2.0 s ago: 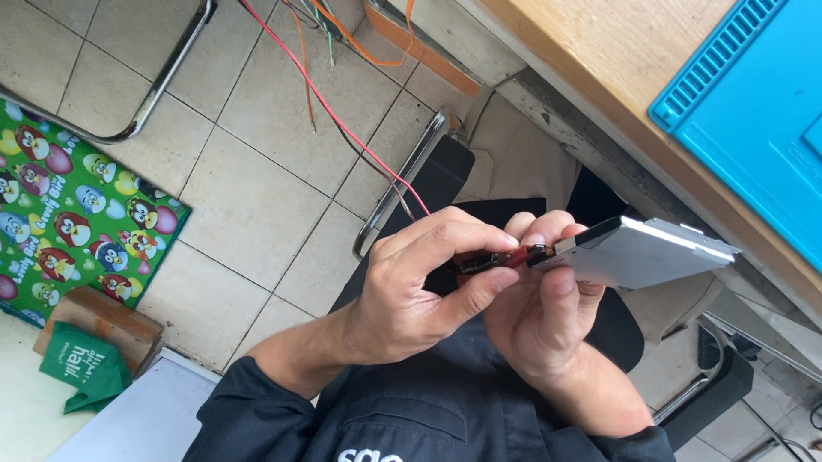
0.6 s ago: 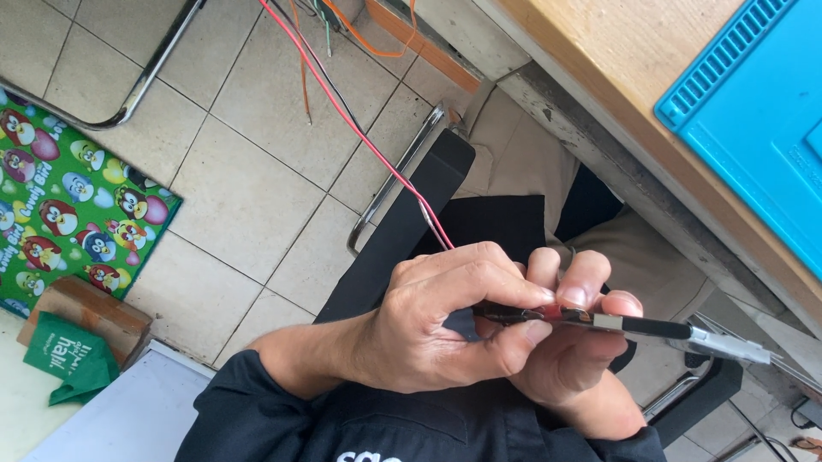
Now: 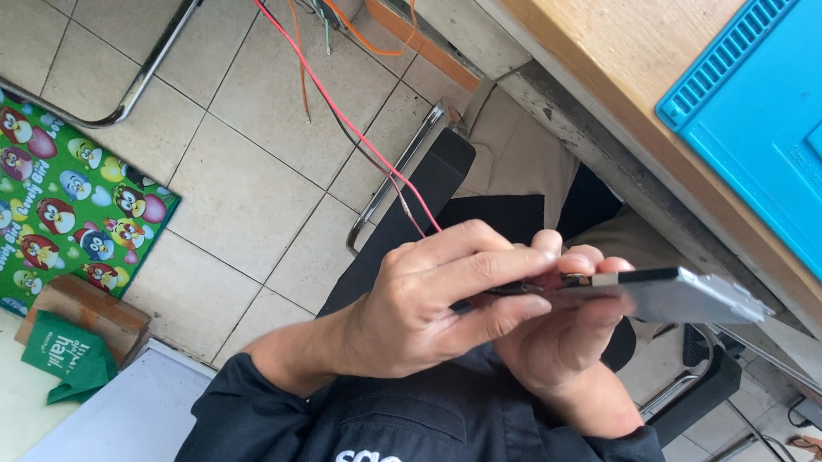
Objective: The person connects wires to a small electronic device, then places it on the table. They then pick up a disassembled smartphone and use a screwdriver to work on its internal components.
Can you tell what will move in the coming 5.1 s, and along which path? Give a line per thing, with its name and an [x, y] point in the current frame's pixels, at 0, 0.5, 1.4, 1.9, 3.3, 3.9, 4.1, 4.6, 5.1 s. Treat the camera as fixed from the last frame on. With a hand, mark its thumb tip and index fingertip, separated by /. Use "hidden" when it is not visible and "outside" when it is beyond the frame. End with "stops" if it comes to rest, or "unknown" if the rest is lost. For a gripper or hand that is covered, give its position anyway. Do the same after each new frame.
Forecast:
flat silver battery in metal plate: [668, 293] [635, 260] [647, 294] [637, 296] [634, 281] [636, 270] [646, 269] [662, 284] [669, 301]
red alligator clip lead: [546, 281] [504, 258] hidden hidden [498, 274] [494, 272] [494, 273] [495, 286] [506, 290]
black alligator clip lead: [507, 290] [501, 283] [488, 268] [487, 269] [469, 280] [467, 264] [466, 252] [465, 261] [481, 265]
left hand: [534, 307]/[551, 256] [436, 250]/[486, 188] [477, 279]/[468, 260] [476, 280]/[469, 260] [477, 294]/[469, 267] [477, 277]/[478, 252] [470, 271]/[473, 240] [467, 275]/[461, 249] [477, 282]/[470, 255]
right hand: [616, 307]/[614, 271] [578, 279]/[568, 236] [566, 296]/[560, 261] [560, 299]/[553, 261] [562, 291]/[561, 254] [561, 283]/[552, 246] [567, 283]/[594, 247] [564, 291]/[573, 257] [573, 298]/[569, 274]

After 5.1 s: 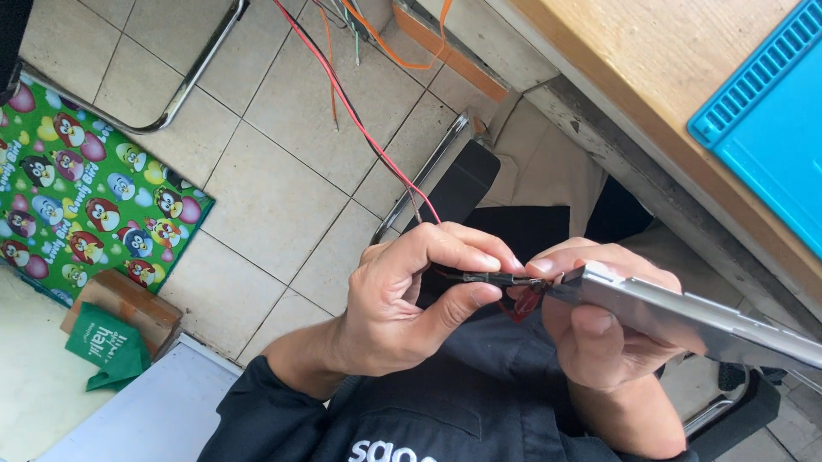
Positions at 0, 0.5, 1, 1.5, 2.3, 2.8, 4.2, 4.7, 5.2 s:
flat silver battery in metal plate: [687, 321] [689, 329] [681, 326] [664, 317] [648, 265] [642, 232] outside stops
red alligator clip lead: [523, 303] [510, 298] [505, 293] [500, 282] [513, 254] [522, 232] outside stops
black alligator clip lead: [498, 278] [491, 274] [489, 269] [481, 263] [480, 264] [494, 245] outside stops
left hand: [493, 295]/[487, 268] [492, 288]/[479, 266] [490, 288]/[474, 262] [488, 277]/[471, 258] [488, 280]/[481, 253] [516, 274]/[508, 201] [540, 122]/[557, 79] [460, 242]/[432, 164] [454, 236]/[440, 175]
right hand: [590, 314]/[586, 290] [579, 312]/[567, 271] [572, 309]/[569, 264] [566, 299]/[553, 257] [567, 275]/[611, 236] [578, 256]/[604, 202] outside unknown

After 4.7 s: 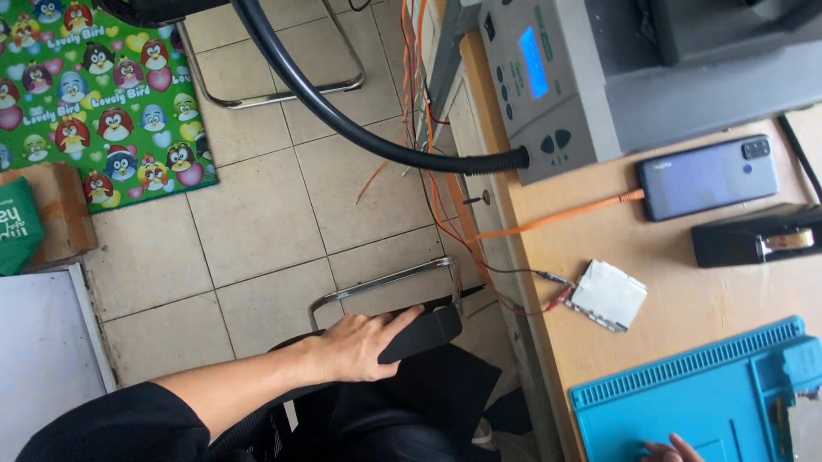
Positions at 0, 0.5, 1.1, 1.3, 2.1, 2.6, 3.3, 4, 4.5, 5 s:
flat silver battery in metal plate: [608, 295] [608, 295] [608, 295] [608, 295] [608, 295] [639, 303] [545, 365] [471, 386] [469, 387] [459, 382]
red alligator clip lead: [559, 299] [559, 299] [559, 299] [559, 299] [597, 337] [597, 326] [490, 378] [435, 438] [434, 446] [451, 452]
black alligator clip lead: [554, 277] [554, 277] [554, 277] [554, 277] [554, 277] [554, 277] [493, 345] [421, 426] [418, 435] [414, 434]
left hand: [402, 367]/[419, 304] [401, 359]/[417, 310] [386, 331]/[391, 287] [388, 327]/[391, 285] [430, 343]/[444, 295] [617, 320]/[628, 260] [525, 368]/[558, 365] [409, 440]/[469, 370] [407, 453]/[471, 371] [407, 445]/[451, 358]

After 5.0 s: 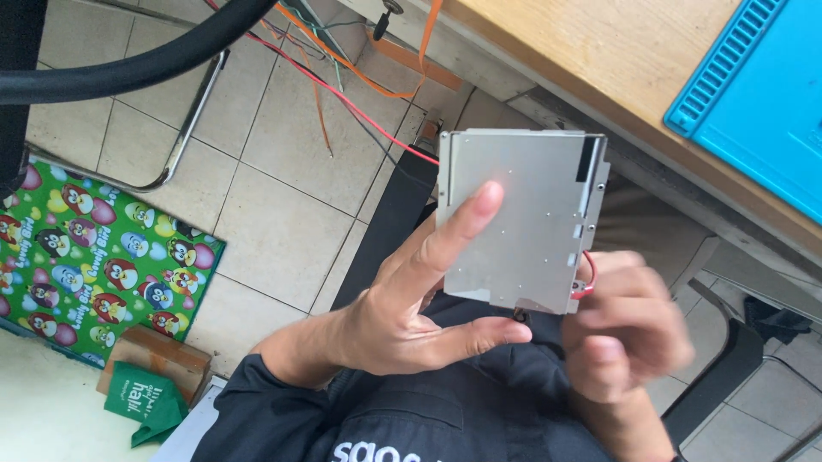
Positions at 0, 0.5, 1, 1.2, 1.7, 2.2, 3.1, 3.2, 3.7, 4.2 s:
flat silver battery in metal plate: [520, 219] [528, 268] [530, 279] [525, 272] [532, 280] [538, 282] [543, 287] [543, 287] [548, 283] [553, 284]
red alligator clip lead: [581, 294] [594, 316] [605, 340] [603, 327] [613, 319] [617, 322] hidden hidden hidden hidden
left hand: [520, 335]/[480, 203] [512, 360]/[491, 263] [514, 362]/[492, 277] [515, 350]/[487, 270] [510, 362]/[495, 288] [514, 365]/[504, 289] [516, 370]/[505, 290] [516, 370]/[508, 291] [520, 372]/[512, 285] [522, 372]/[520, 287]
right hand: [603, 344]/[586, 317] [554, 330]/[567, 322] [575, 357]/[575, 348] [569, 343]/[574, 329] [576, 343]/[580, 325] [575, 348]/[585, 337] [580, 357]/[579, 331] [578, 357]/[578, 332] [576, 359]/[576, 337] [576, 346]/[576, 340]

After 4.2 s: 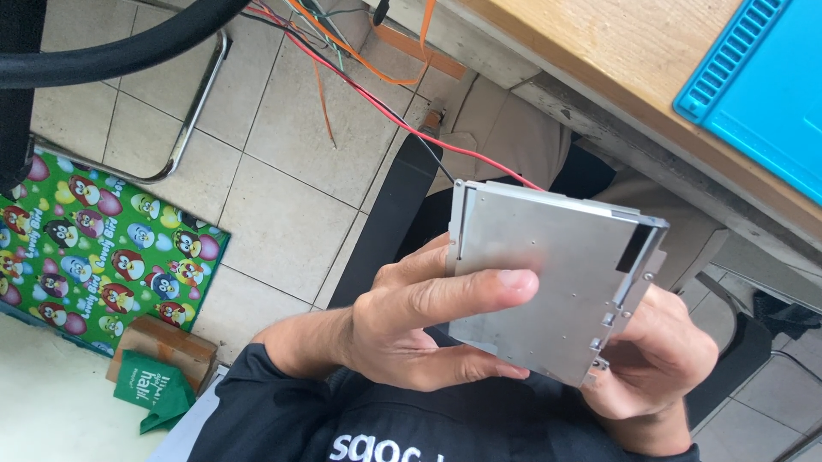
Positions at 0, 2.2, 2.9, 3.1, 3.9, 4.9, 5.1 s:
flat silver battery in metal plate: [554, 280] [586, 165] outside outside outside stops
left hand: [520, 369]/[518, 282] [526, 229]/[575, 185] outside outside [482, 43]/outside [498, 21]/outside [483, 4]/outside
right hand: [577, 342]/[577, 337] [797, 447]/[777, 435] unknown

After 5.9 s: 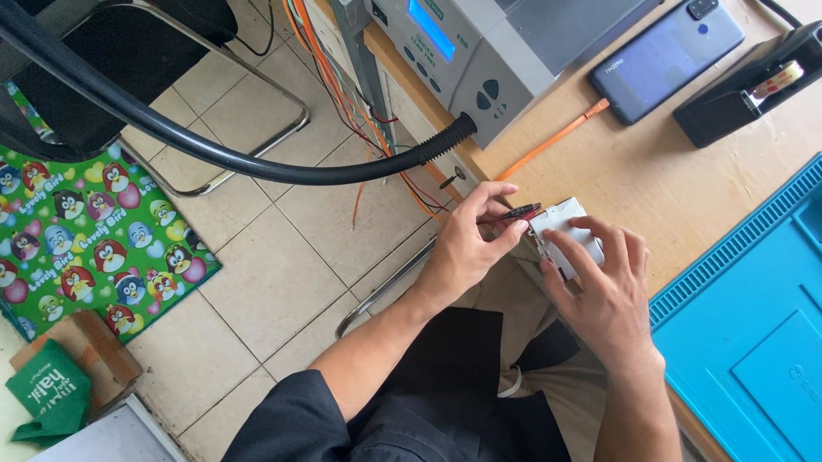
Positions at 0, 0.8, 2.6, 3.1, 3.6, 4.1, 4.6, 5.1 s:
left hand: [526, 224]/[519, 192] [476, 234]/[467, 197] unknown
right hand: [545, 264]/[546, 234] [561, 264]/[582, 224] [523, 337]/[522, 327] [523, 338]/[522, 329] [523, 338]/[522, 328] stops

